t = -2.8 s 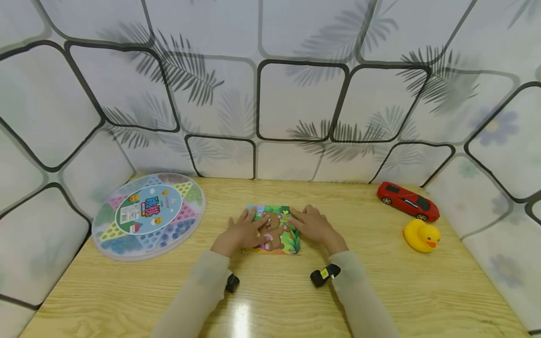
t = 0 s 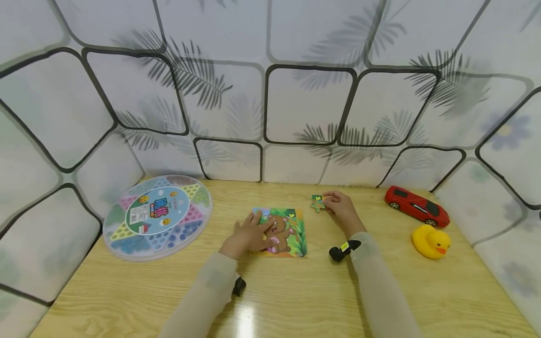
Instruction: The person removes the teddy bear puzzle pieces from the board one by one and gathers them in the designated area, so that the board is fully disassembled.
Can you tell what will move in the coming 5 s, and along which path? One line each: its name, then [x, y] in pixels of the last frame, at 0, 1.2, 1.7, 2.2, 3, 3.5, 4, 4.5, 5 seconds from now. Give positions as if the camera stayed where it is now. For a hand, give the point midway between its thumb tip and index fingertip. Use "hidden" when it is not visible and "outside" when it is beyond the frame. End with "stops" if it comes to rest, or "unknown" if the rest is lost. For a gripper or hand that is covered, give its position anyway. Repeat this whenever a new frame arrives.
right hand: [322, 198] [322, 197] [308, 204] [291, 213] [286, 220] [286, 221] [286, 220] [286, 217] [287, 216]

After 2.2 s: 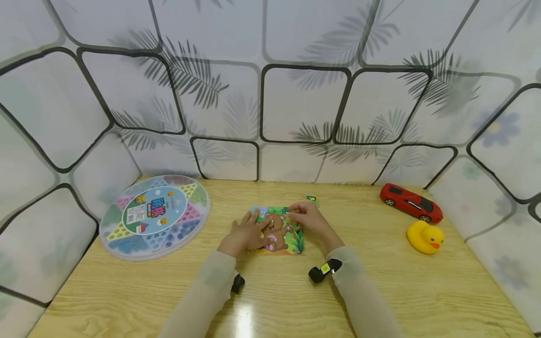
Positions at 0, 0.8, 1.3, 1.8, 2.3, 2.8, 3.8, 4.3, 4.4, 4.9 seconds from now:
brown and green puzzle piece with bear's head top: [276, 212] [276, 212] [276, 212] [275, 211] [275, 211] [275, 211] [275, 212] [276, 211] [277, 212] [289, 211]

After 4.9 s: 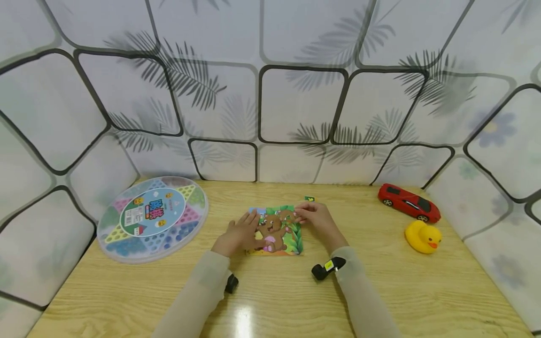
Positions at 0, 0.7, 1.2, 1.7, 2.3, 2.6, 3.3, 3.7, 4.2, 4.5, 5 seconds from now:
brown and green puzzle piece with bear's head top: [287, 211] [324, 206] [331, 203] stops
right hand: [295, 210] [330, 204] [341, 200] [339, 200] [341, 199] [340, 199] [316, 203] [290, 208] [269, 214] stops

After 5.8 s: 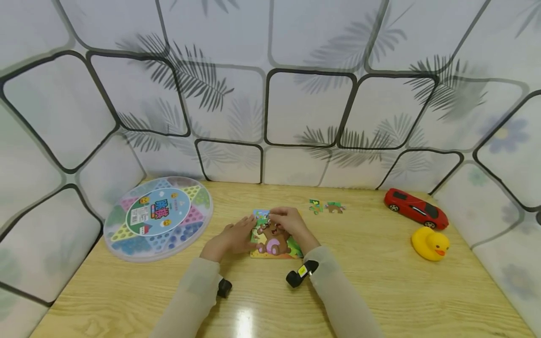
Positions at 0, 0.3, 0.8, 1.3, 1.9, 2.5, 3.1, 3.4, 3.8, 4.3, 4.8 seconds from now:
blue and green corner puzzle piece: [262, 217] [262, 216] [263, 216] [264, 216] [271, 217] [318, 212] [349, 207] [355, 207] stops
right hand: [269, 213] [268, 215] [271, 213] [272, 214] [281, 213] [324, 210] [353, 207] [360, 206] stops

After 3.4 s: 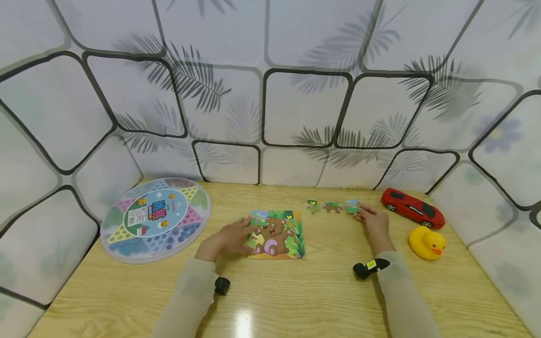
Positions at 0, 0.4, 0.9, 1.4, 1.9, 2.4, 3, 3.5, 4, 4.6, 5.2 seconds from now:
right hand: [358, 206] [358, 206] [359, 207] [358, 207] [343, 209] [314, 220] [294, 230] stops

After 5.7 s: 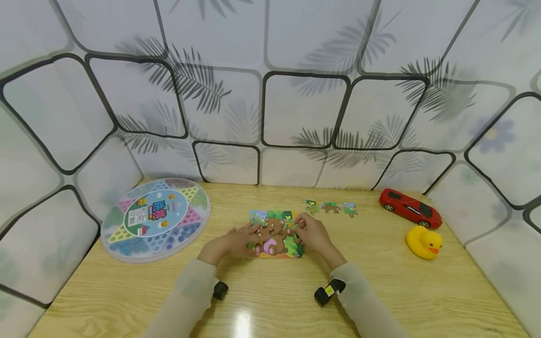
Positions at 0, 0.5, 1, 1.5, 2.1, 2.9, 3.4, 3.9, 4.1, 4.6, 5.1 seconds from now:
green and brown puzzle piece with bear's paw: [291, 228] [291, 229] [301, 227] [314, 221] [318, 221] stops
right hand: [294, 227] [294, 226] [306, 219] [318, 215] [323, 217] [324, 217] [320, 217] [304, 223] [295, 227] [279, 229] [279, 228]

